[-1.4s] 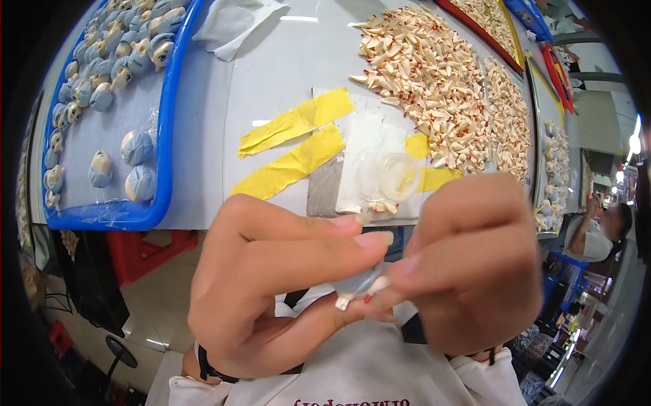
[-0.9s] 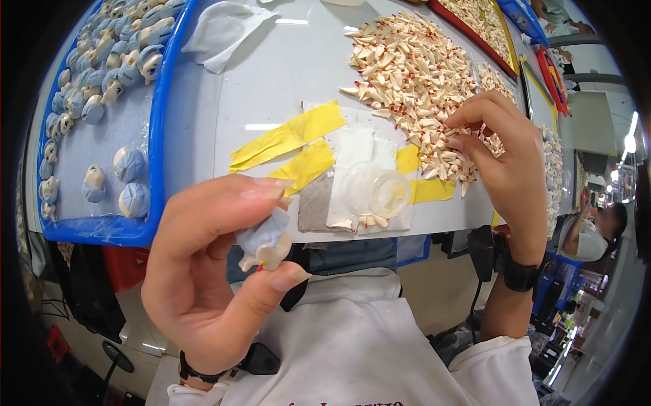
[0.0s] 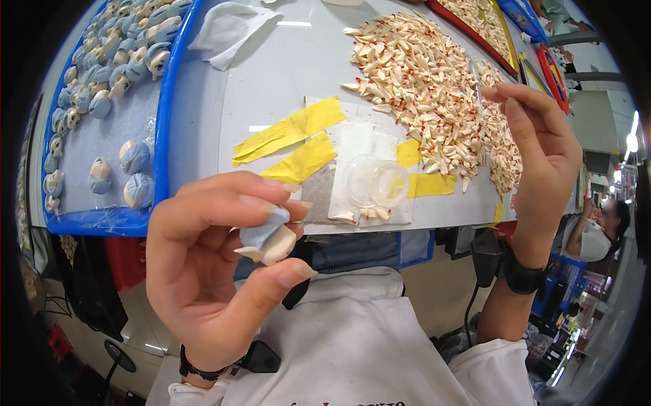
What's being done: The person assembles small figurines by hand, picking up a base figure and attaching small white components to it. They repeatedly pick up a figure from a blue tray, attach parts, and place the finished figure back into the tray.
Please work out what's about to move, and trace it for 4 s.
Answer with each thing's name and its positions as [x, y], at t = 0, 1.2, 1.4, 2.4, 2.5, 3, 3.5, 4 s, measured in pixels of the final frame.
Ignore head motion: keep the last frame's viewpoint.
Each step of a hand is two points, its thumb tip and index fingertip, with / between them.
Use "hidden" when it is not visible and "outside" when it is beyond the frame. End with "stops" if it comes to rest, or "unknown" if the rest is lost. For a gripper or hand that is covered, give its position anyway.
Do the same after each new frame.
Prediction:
blue-haired figurine head: [267, 238] [275, 243] [292, 253] [330, 263] [329, 262] [398, 268] [549, 183] hidden
white ear piece with red earring: [248, 253] [271, 269] [274, 271] [303, 270] [302, 269] hidden hidden hidden
white ear piece with red earring: [488, 92] [409, 187] [406, 185] [357, 264] [356, 263] [422, 271] hidden hidden
left hand: [307, 272]/[249, 193] [329, 319]/[268, 214] [338, 323]/[280, 214] [354, 323]/[314, 217] [342, 320]/[308, 222] [384, 292]/[392, 257] [124, 187]/[111, 142] [143, 117]/[150, 68]
right hand: [513, 105]/[506, 90] [432, 195]/[436, 185] [435, 194]/[437, 184] [364, 272]/[378, 261] [362, 272]/[377, 263] [407, 306]/[427, 198] [546, 176]/[545, 167] [523, 172]/[521, 152]

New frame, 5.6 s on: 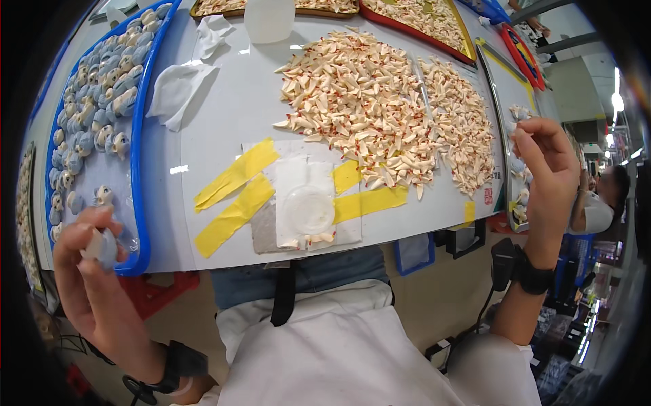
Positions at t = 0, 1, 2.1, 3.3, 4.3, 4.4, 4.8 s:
blue-haired figurine head: [102, 249] [198, 269] [284, 286] [183, 258] [205, 272] [210, 275] [241, 284]
white ear piece with red earring: [515, 126] [344, 206] [359, 309] [188, 276] [189, 278] [195, 286] [220, 286]
white ear piece with red earring: hidden hidden hidden hidden [466, 172] [442, 176] [354, 194]
left hand: [94, 266]/[87, 222] [201, 297]/[198, 236] [315, 333]/[277, 249] [227, 282]/[165, 231] [249, 311]/[184, 237] [252, 312]/[197, 245] [276, 325]/[234, 266]
right hand: [523, 136]/[523, 128] [363, 200]/[355, 183] [357, 324]/[388, 288] [408, 137]/[386, 111] [465, 181]/[469, 154] [451, 185]/[458, 160] [371, 202]/[371, 188]

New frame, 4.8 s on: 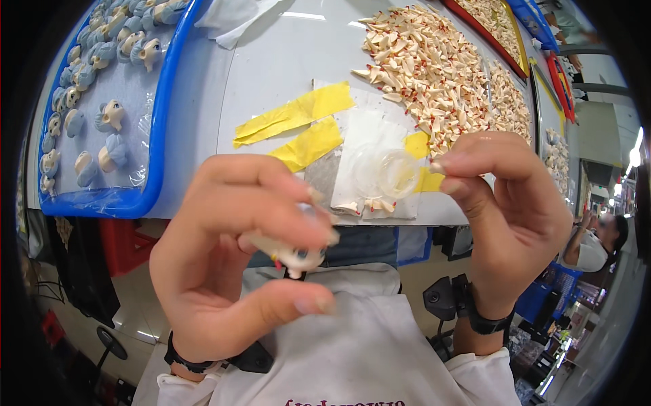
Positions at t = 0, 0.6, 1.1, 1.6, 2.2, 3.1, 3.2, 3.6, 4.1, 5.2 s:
blue-haired figurine head: [300, 247] [336, 237] [357, 249] [362, 258] [551, 210] hidden hidden hidden hidden hidden
blue-haired figurine head: hidden hidden hidden hidden hidden hidden hidden [92, 169] [68, 141] [273, 239]
white ear piece with red earring: [267, 247] [295, 226] [324, 254] [328, 267] hidden hidden hidden hidden hidden hidden
white ear piece with red earring: [437, 165] [440, 180] [381, 251] [396, 262] hidden hidden hidden hidden hidden hidden
white ear piece with red earring: hidden hidden hidden hidden hidden hidden hidden [526, 133] [555, 169] [406, 177]
left hand: [337, 306]/[293, 221] [388, 294]/[318, 174] [416, 298]/[340, 192] [390, 302]/[354, 228] [111, 184]/[91, 130] [99, 159]/[117, 115] [91, 184]/[102, 145] [88, 162]/[90, 134] [75, 136]/[69, 123] [275, 255]/[267, 179]
right hand: [450, 178]/[463, 162] [443, 194]/[463, 180] [383, 266]/[414, 248] [386, 325]/[436, 194] [548, 208]/[551, 196] [516, 156]/[513, 126] [513, 148]/[515, 132] [536, 143]/[537, 138] [563, 169]/[568, 171] [437, 174]/[438, 159]

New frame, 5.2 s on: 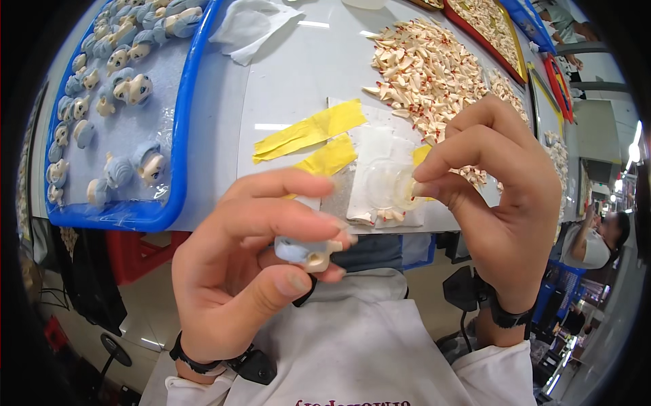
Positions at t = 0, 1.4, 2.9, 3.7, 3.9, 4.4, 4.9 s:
blue-haired figurine head: [304, 250] [389, 284] [290, 233] [342, 264] [353, 276] [369, 265] [381, 266]
white ear piece with red earring: [415, 189] [426, 306] [290, 253] [322, 270] [328, 272] [338, 261] [351, 273]
white ear piece with red earring: hidden hidden [519, 149] [430, 183] [426, 184] [425, 183] [417, 265]
left hand: [313, 265]/[292, 194] [406, 333]/[395, 247] [350, 289]/[264, 178] [356, 317]/[355, 288] [371, 315]/[364, 255] [403, 320]/[369, 215] [411, 358]/[366, 223]
right hand: [443, 185]/[444, 173] [421, 323]/[456, 285] [522, 156]/[531, 144] [453, 183]/[462, 181] [447, 185]/[461, 181] [453, 184]/[462, 178] [429, 267]/[448, 242]

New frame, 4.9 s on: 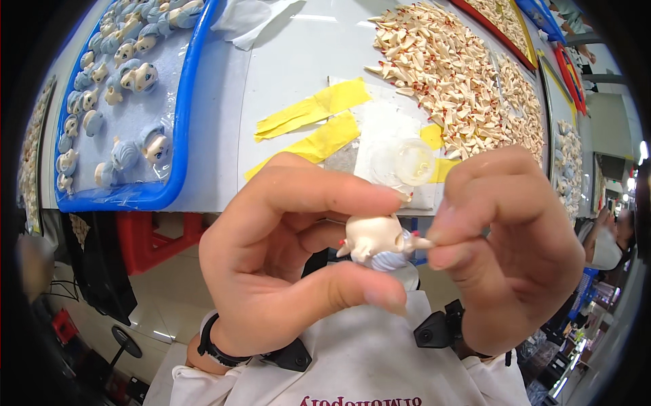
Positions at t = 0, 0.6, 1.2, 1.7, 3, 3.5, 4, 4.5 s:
blue-haired figurine head: [377, 242] [382, 247] [566, 185] hidden hidden hidden hidden hidden
blue-haired figurine head: hidden hidden hidden hidden [244, 205] [323, 229] [319, 226] [340, 230]
white ear piece with red earring: hidden hidden hidden hidden [550, 167] [529, 173] [433, 167] [431, 168]
left hand: [410, 349]/[364, 196] [410, 316]/[373, 209] [92, 137]/[80, 83] [97, 175]/[101, 138] [269, 275]/[225, 184] [366, 274]/[310, 177] [337, 249]/[310, 181] [380, 290]/[338, 185]
right hand: [433, 246]/[454, 217] [416, 282]/[473, 198] [564, 188]/[562, 169] [536, 163]/[536, 150] [553, 174]/[557, 163] [523, 183]/[539, 164] [458, 166]/[470, 152] [451, 169]/[467, 153]

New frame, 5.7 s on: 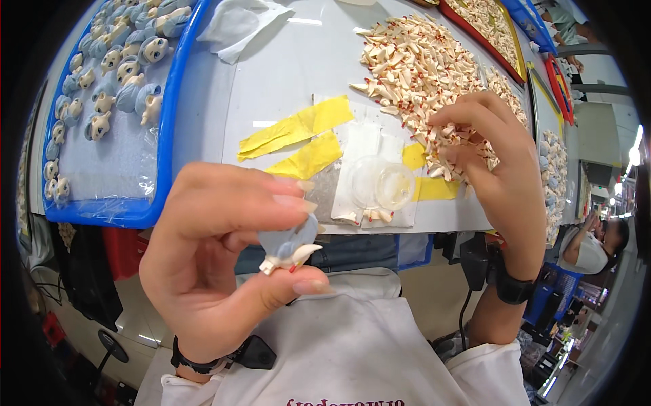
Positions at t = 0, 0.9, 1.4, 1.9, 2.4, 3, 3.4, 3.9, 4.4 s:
blue-haired figurine head: [288, 241] [278, 241] [271, 240] [286, 232] [304, 261] [323, 273] [325, 278] [346, 285] [549, 200]
white ear piece with red earring: [303, 254] [290, 251] [280, 250] [283, 235] [287, 218] [293, 258] [297, 284] hidden hidden
white ear piece with red earring: hidden [526, 144] [527, 171] [416, 181] [408, 188] [368, 284] [351, 281] [374, 284] hidden
left hand: [332, 303]/[267, 203] [312, 279]/[259, 202] [310, 276]/[253, 195] [325, 305]/[281, 240] [325, 314]/[313, 245] [361, 335]/[311, 224] [346, 355]/[305, 243] [378, 310]/[357, 256] [90, 174]/[77, 122]
right hand: [463, 148]/[459, 129] [537, 152]/[528, 130] [530, 170]/[525, 163] [442, 182]/[450, 171] [434, 191]/[439, 187] [377, 294]/[395, 285] [374, 270]/[371, 281] [360, 354]/[384, 223] [546, 205]/[547, 189]

